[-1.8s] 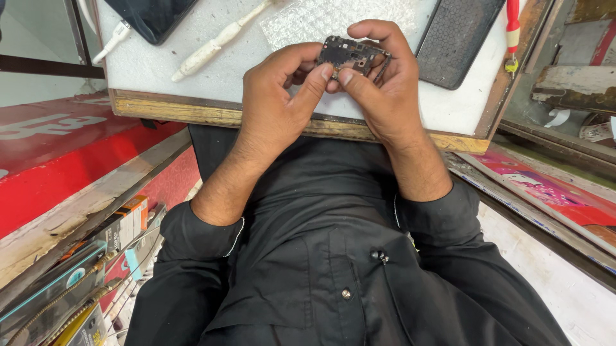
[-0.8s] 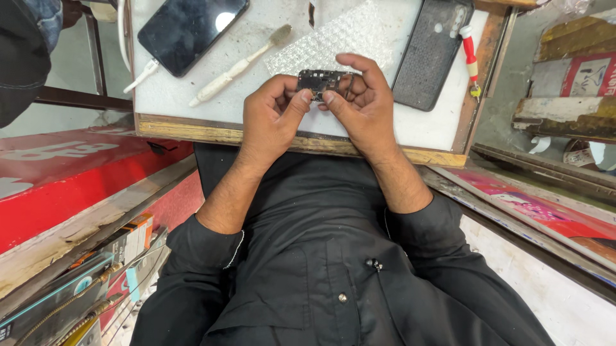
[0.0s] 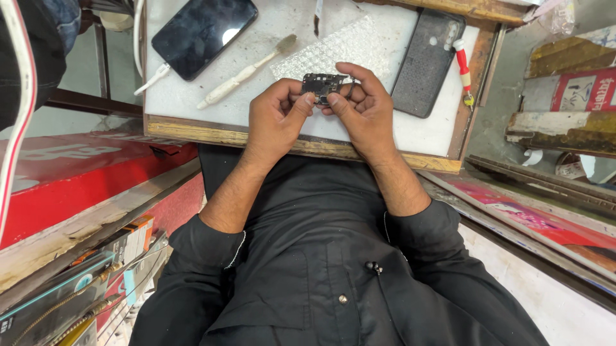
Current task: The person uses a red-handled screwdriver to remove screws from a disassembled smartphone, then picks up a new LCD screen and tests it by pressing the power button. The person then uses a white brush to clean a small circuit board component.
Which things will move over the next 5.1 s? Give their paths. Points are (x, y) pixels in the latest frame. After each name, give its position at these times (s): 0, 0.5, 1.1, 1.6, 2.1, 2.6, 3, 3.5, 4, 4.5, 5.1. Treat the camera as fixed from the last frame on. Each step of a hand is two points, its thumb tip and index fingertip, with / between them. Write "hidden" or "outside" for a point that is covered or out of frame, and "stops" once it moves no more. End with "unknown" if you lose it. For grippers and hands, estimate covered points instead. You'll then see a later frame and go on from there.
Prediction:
black phone motherboard cover: (328, 86) (330, 84) (365, 61) (365, 55) stops
cracked phone screen with flex cable: (317, 19) (317, 19) (327, 6) (320, 31) (324, 40) stops
white toothbrush: (247, 72) (247, 72) (247, 72) (247, 72) (251, 87) (290, 110) (284, 106) (288, 104) (299, 103) (299, 104) (246, 72)
bubble wrap piece: (331, 55) (331, 55) (330, 68) (331, 61) stops
left hand: (312, 96)/(311, 97) (309, 92)/(310, 77) (325, 25)/(320, 19) (320, 99)/(311, 66) (259, 97)/(255, 81) (291, 114)/(295, 97) (287, 112)/(289, 94) (292, 111)/(296, 94) (297, 110)/(301, 93) (297, 115)/(301, 97) (248, 87)/(246, 67)
right hand: (332, 97)/(339, 66) (341, 89)/(347, 60) (359, 58)/(363, 35) (332, 89)/(329, 89) (327, 97)/(321, 91) (336, 92)/(330, 85) (333, 97)/(323, 91) (333, 99)/(325, 95) (336, 99)/(328, 97) (335, 102)/(327, 98) (346, 98)/(337, 94)

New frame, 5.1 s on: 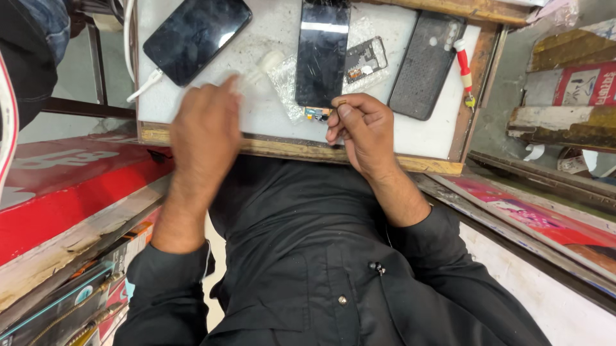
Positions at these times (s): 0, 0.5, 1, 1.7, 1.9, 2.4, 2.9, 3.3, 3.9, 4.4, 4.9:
right hand: (345, 107)/(336, 102) (331, 112)/(323, 108) (332, 106)/(325, 100) (327, 106)/(321, 100) (330, 105)/(323, 98) (332, 104)/(326, 98) (334, 105)/(327, 99) (333, 105)/(327, 99) (329, 106)/(323, 101) (328, 108)/(324, 103) (335, 107)/(331, 101)

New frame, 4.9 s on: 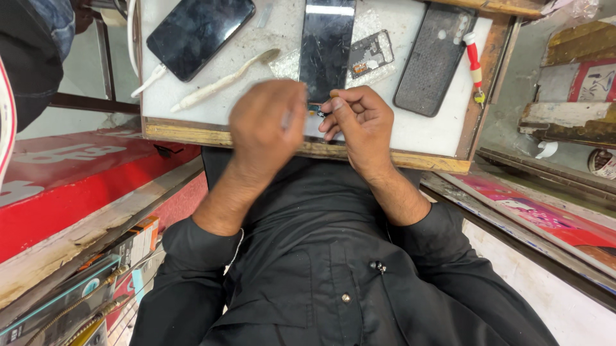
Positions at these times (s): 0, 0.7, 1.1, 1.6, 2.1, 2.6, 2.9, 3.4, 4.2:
small thin metal blade: (265, 18) (270, 3) (275, 15) (289, 62) (306, 118) hidden hidden hidden hidden
left hand: (297, 93)/(298, 82) (274, 18)/(261, 7) (275, 21)/(263, 18) outside (302, 118)/(303, 106) (321, 104)/(326, 95) (321, 105)/(326, 95) (323, 109)/(328, 97) (321, 106)/(323, 99)

